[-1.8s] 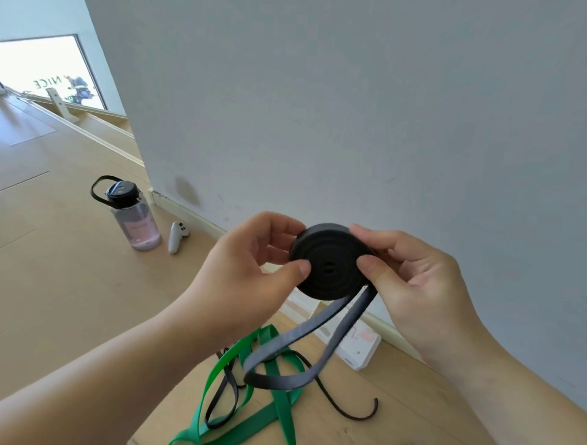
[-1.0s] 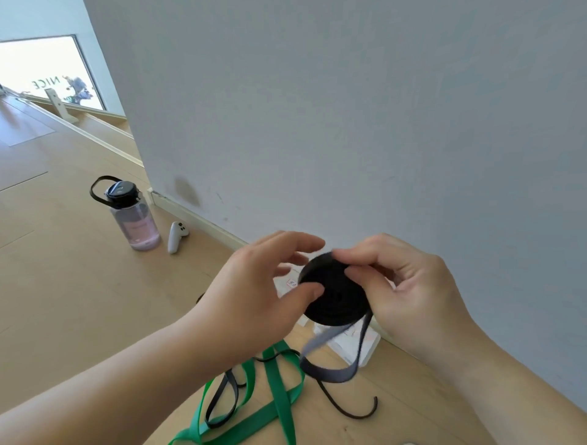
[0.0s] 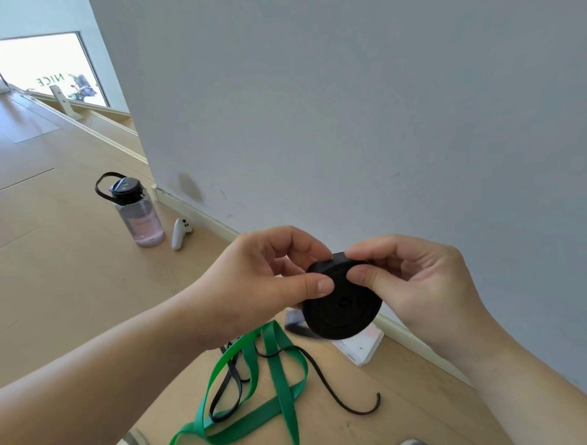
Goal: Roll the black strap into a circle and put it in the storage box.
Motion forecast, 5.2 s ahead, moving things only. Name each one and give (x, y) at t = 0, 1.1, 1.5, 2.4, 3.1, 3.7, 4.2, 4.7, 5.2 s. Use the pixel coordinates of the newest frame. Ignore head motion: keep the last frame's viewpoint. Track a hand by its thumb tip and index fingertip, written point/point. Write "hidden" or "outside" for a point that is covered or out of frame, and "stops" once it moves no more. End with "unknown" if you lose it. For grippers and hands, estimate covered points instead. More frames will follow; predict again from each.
black strap: (340, 299) (325, 301) (321, 272) (323, 268) (335, 299) (336, 305) (335, 304) (334, 321) (311, 329)
left hand: (327, 288)/(327, 263) (319, 288)/(331, 256) (307, 257)/(311, 232) (297, 249)/(303, 224) (322, 275)/(330, 249) (319, 283)/(336, 254) (315, 279)/(326, 256) (314, 293)/(326, 270) (303, 309)/(308, 290)
right hand: (351, 273)/(349, 255) (339, 284)/(327, 264) (353, 259)/(355, 246) (357, 260)/(358, 243) (366, 255)/(359, 250) (342, 275)/(337, 258) (348, 275)/(350, 254) (340, 284)/(336, 271) (334, 282)/(331, 277)

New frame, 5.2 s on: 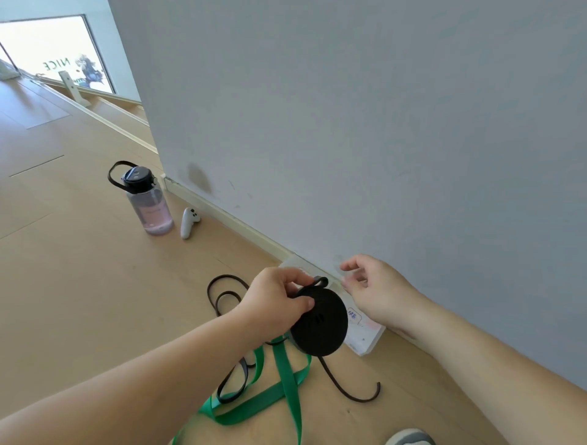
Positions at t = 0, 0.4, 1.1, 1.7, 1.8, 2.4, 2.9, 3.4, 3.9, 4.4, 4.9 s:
black strap: (319, 319) (283, 293) (271, 284) (292, 275) (290, 286) (282, 295) (277, 293) (277, 296) stops
translucent storage box with hinged lid: (303, 273) (303, 273) (289, 263) (299, 278) (298, 277) (281, 273) (283, 284) stops
left hand: (312, 299)/(316, 282) (279, 280)/(282, 269) (267, 276)/(271, 267) (284, 276)/(293, 269) (285, 285)/(296, 278) (280, 289)/(290, 281) (268, 283)/(279, 279) (270, 286)/(277, 284) (266, 298)/(275, 281) (267, 302)/(273, 289) (266, 308)/(276, 288)
right hand: (342, 275)/(339, 270) (309, 295)/(318, 280) (302, 281)/(304, 269) (318, 271)/(316, 272) (315, 272)/(312, 271) (293, 264)/(296, 258) (286, 282)/(285, 286) (286, 283)/(283, 290) (283, 293)/(288, 287) (275, 309)/(279, 283) (273, 308)/(279, 283)

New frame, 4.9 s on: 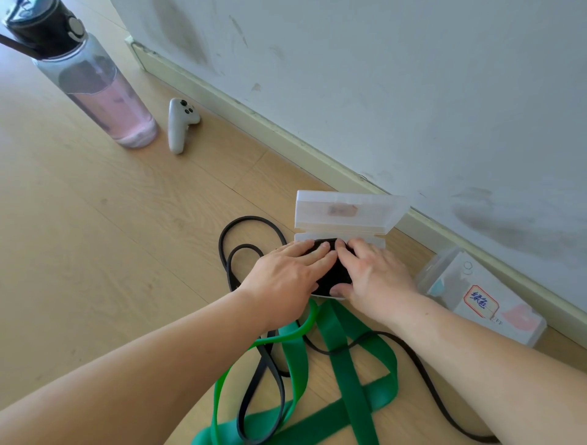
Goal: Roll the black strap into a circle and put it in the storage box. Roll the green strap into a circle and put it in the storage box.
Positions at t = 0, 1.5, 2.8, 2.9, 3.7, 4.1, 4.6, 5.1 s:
black strap: (331, 269) (349, 233) (350, 223) stops
green strap: (316, 374) (303, 367) outside hidden hidden hidden hidden hidden
translucent storage box with hinged lid: (344, 237) (371, 213) (385, 204) stops
left hand: (316, 283)/(334, 248) (309, 252)/(316, 224) (330, 380)/(351, 348) outside/(388, 379) unknown
right hand: (328, 283)/(337, 235) (348, 259)/(364, 259) (369, 400)/(351, 292) unknown

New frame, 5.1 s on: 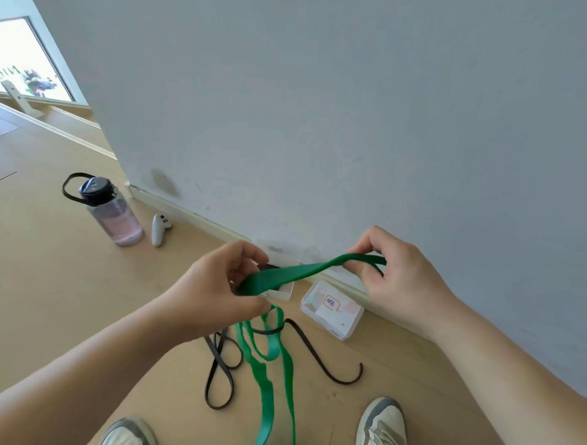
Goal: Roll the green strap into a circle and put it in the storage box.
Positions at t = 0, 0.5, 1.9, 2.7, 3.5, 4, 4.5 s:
green strap: (284, 280) (282, 273) (281, 299) (301, 298) (302, 313) (303, 323) (310, 277)
left hand: (269, 309)/(270, 269) (305, 302)/(275, 248) (297, 335)/(297, 254) (301, 292)/(301, 240) (304, 323)/(313, 258) (294, 320)/(306, 249) (277, 322)/(276, 303)
right hand: (345, 261)/(354, 261) (303, 288)/(336, 229) (300, 283)/(305, 271) (309, 290)/(305, 255) (312, 334)/(299, 281) (306, 299)/(302, 284) (352, 262)/(351, 257)

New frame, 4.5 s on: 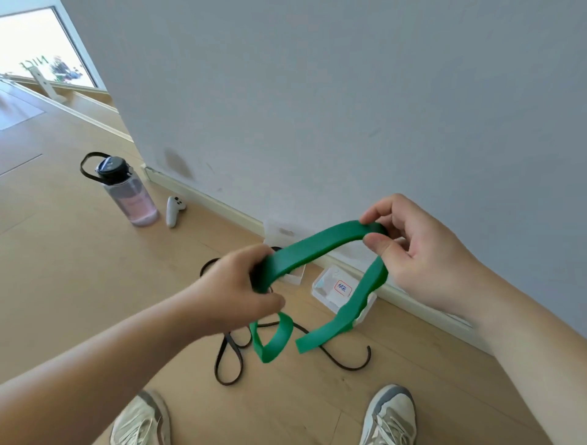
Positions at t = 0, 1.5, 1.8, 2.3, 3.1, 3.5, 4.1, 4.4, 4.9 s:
green strap: (316, 252) (301, 293) (293, 288) (313, 303) (327, 299) (301, 311) (321, 312) (313, 309) (323, 323)
left hand: (281, 298)/(280, 278) (303, 287)/(302, 257) (299, 277)/(299, 241) (302, 281)/(303, 224) (286, 265)/(300, 211) (289, 246)/(298, 219) (284, 236)/(299, 219) (287, 232)/(301, 226) (289, 240)/(308, 216)
right hand: (362, 237)/(361, 230) (326, 317)/(343, 285) (308, 271)/(311, 250) (319, 250)/(317, 233) (335, 236)/(326, 233) (306, 280)/(312, 254) (314, 249)/(311, 248) (306, 249)/(306, 243) (316, 246)/(307, 247)

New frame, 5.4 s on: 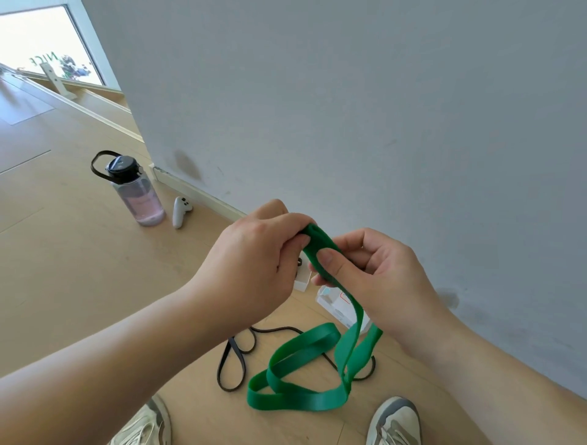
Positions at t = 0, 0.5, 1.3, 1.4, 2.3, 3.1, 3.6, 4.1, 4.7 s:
green strap: (341, 321) (344, 314) (337, 334) (335, 334) (362, 313) (347, 320) (326, 307) (344, 315) (323, 300)
left hand: (297, 235)/(316, 232) (307, 227)/(321, 217) (325, 242)/(324, 238) (323, 242)/(326, 237) (345, 237)/(358, 218) (317, 234)/(335, 214) (318, 226)/(308, 216) (331, 248)/(335, 213) (327, 229)/(313, 210)
right hand: (323, 253)/(325, 250) (340, 251)/(339, 246) (337, 229)/(339, 242) (338, 230)/(340, 245) (362, 222)/(363, 235) (340, 231)/(334, 239) (340, 226)/(334, 225) (351, 234)/(343, 227) (345, 230)/(335, 213)

